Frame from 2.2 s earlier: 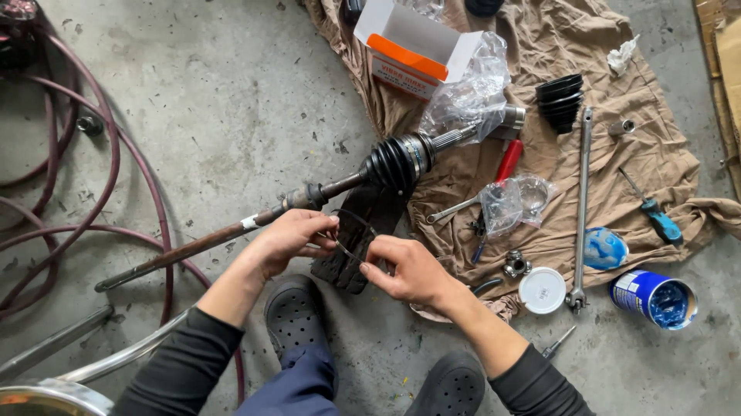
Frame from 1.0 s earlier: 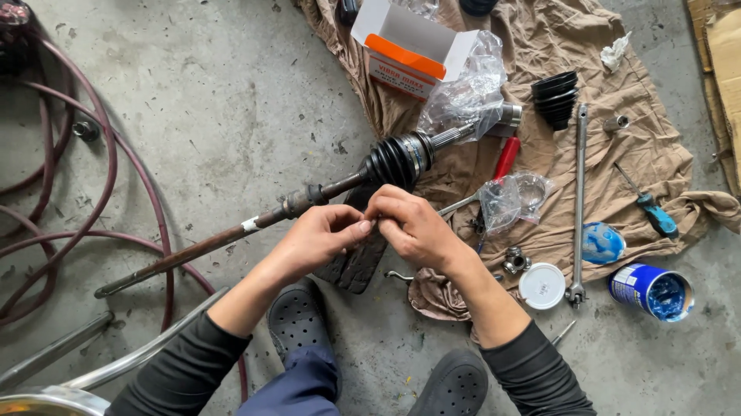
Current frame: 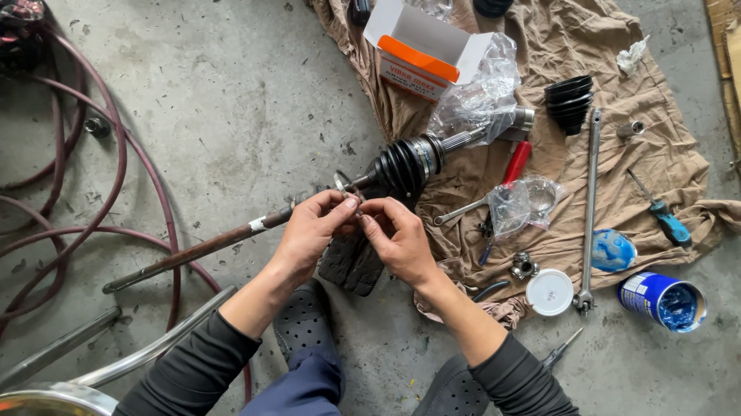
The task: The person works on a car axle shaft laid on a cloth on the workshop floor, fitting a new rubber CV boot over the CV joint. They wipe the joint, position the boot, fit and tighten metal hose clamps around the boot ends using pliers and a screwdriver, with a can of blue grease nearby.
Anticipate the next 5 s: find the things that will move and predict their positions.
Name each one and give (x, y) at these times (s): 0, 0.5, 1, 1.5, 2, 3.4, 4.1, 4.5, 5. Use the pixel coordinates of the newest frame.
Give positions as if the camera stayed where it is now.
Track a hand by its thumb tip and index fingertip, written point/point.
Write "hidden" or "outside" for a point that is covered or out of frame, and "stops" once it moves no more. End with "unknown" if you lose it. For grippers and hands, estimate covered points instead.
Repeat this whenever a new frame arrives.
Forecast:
thin metal band clamp: (348, 191) (346, 198) (357, 207) (363, 255) (355, 214) (365, 192) (362, 185) (357, 193) (364, 192)
left hand: (350, 200)/(358, 203) (337, 192)/(348, 199) (335, 175)/(336, 194) (336, 168)/(336, 183) (340, 161)/(348, 172) (350, 173)/(346, 158) (358, 186)/(358, 172) (362, 202)/(353, 173) (358, 197)/(334, 161)
right hand: (362, 219)/(362, 209) (360, 223)/(363, 219) (380, 241)/(380, 240) (421, 212)/(416, 220) (381, 219)/(377, 221) (374, 201)/(373, 209) (370, 206)/(372, 195) (365, 207)/(366, 201) (367, 207)/(372, 204)

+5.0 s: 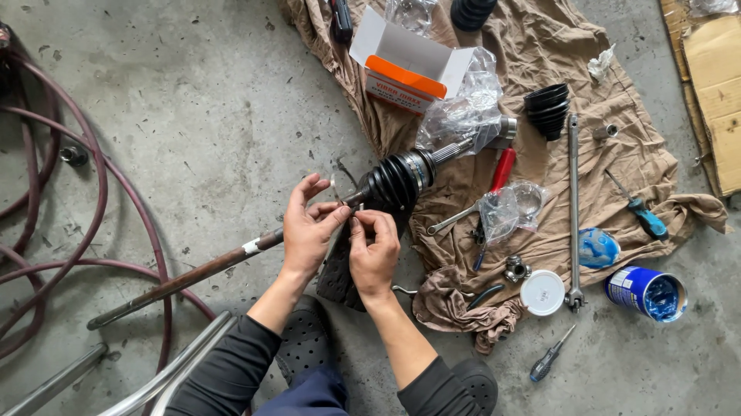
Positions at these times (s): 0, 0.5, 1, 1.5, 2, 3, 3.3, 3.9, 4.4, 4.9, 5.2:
thin metal band clamp: (351, 203) (348, 218) (355, 243) (355, 243) (356, 238) (360, 234) (354, 231) (354, 231) (358, 232) (352, 223) (352, 226)
left hand: (345, 208)/(318, 174) (338, 191)/(331, 172) (346, 210)/(350, 206) (350, 210)/(350, 231) (351, 209)/(351, 229) (353, 212)/(360, 221) (353, 213)/(359, 217) (352, 216)/(359, 212) (355, 216)/(357, 217) stops
right hand: (355, 218)/(359, 215) (359, 250)/(356, 253) (374, 305)/(376, 307) (373, 294)/(376, 288) (370, 266)/(354, 268) (365, 234)/(368, 232) (366, 234)/(368, 231) (343, 205)/(356, 199) (347, 205)/(352, 199) (337, 188)/(341, 184) (335, 209)/(344, 195)

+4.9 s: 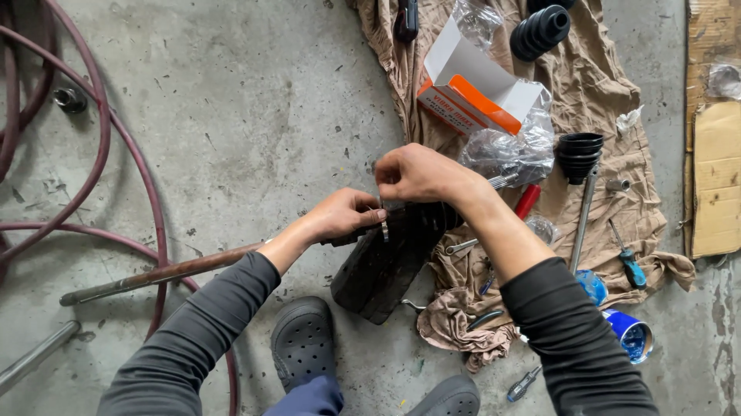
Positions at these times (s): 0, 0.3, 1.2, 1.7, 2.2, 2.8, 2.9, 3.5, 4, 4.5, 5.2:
thin metal band clamp: (384, 225) (385, 229) (384, 219) (382, 203) (382, 212) (383, 203) (381, 205) stops
right hand: (385, 190)/(386, 184) (380, 213)/(389, 197) (382, 177)/(390, 176) (382, 156)/(390, 151) (376, 151)/(393, 180) (381, 193)/(386, 193) (380, 196)/(384, 191) (381, 199)/(385, 192) (383, 205)/(390, 200) (383, 204)/(381, 178) (383, 203)/(368, 179)

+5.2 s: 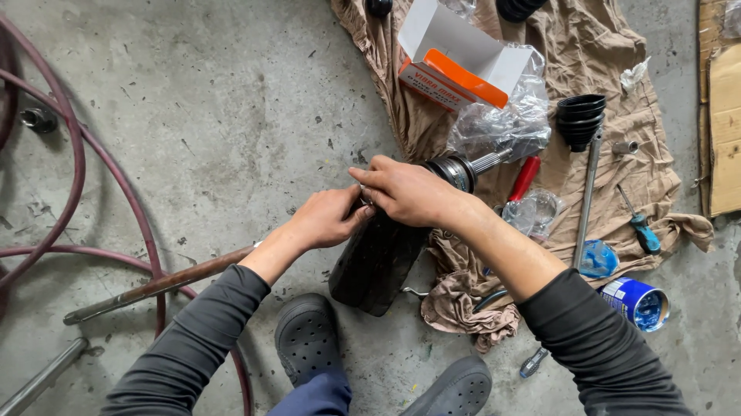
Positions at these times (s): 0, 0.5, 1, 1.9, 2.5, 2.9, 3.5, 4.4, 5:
thin metal band clamp: (365, 200) (364, 196) (363, 197) (370, 199) (369, 209) (369, 206) (372, 223) (364, 217) (363, 218)
right hand: (367, 195)/(350, 171) (368, 196)/(355, 173) (371, 194)/(359, 178) (375, 193)/(369, 178) (367, 183)/(365, 182) (363, 190)/(371, 196) (366, 187)/(354, 185) (362, 233)/(368, 227) (362, 232)/(367, 223)

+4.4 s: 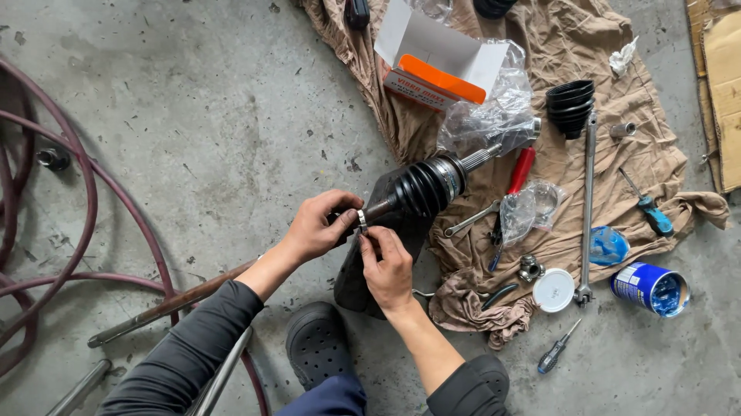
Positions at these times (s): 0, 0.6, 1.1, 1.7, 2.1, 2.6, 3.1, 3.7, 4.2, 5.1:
thin metal band clamp: (362, 221) (361, 222) (362, 213) (366, 210) (366, 212) (365, 214) (355, 215) (350, 212) (354, 212) (359, 207)
dark-handled pliers: (498, 296) (498, 296) (498, 296) (498, 296) hidden hidden hidden (512, 326) (582, 300) (675, 259)
small crumpled brown rag: (475, 309) (475, 309) (475, 309) (475, 309) (475, 309) (475, 309) (475, 309) (466, 307) (571, 287) (575, 221)
left hand: (355, 213)/(357, 202) (355, 222)/(355, 205) (369, 226)/(360, 198) (367, 221)/(360, 197) (362, 228)/(362, 197) (369, 229)/(364, 199) (361, 228)/(352, 199) (353, 228)/(347, 198) (358, 227)/(354, 196) (362, 222)/(358, 190)
right hand: (361, 236)/(366, 230) (362, 235)/(365, 227) (401, 242)/(405, 229) (379, 223)/(378, 206) (372, 228)/(370, 219) (433, 257)/(434, 240) (501, 308)/(494, 288) (519, 333)/(510, 317) (583, 316)/(601, 334) (701, 310)/(657, 312)

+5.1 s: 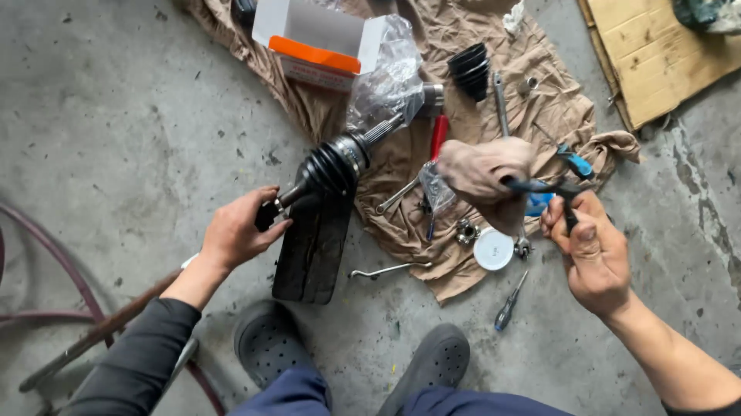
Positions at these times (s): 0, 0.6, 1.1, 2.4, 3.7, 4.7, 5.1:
thin metal band clamp: (280, 207) (277, 205) (280, 208) (279, 212) (283, 216) (294, 228) (295, 222)
dark-handled pliers: (553, 191) (366, 275) (326, 249) (310, 237) (320, 258) (356, 291) (359, 285)
small crumpled brown rag: (486, 179) (426, 180) stops
left hand: (286, 222)/(274, 190) (283, 223)/(269, 193) (283, 223)/(270, 192) (280, 225)/(271, 195) (276, 209)/(272, 191) (275, 205)/(277, 193) (274, 201)/(276, 203)
right hand: (588, 235)/(562, 248) (396, 298)/(343, 291) (324, 274)/(320, 265) (302, 254)/(314, 266) (317, 275)/(340, 283) (347, 307)/(371, 311) (352, 302)/(373, 307)

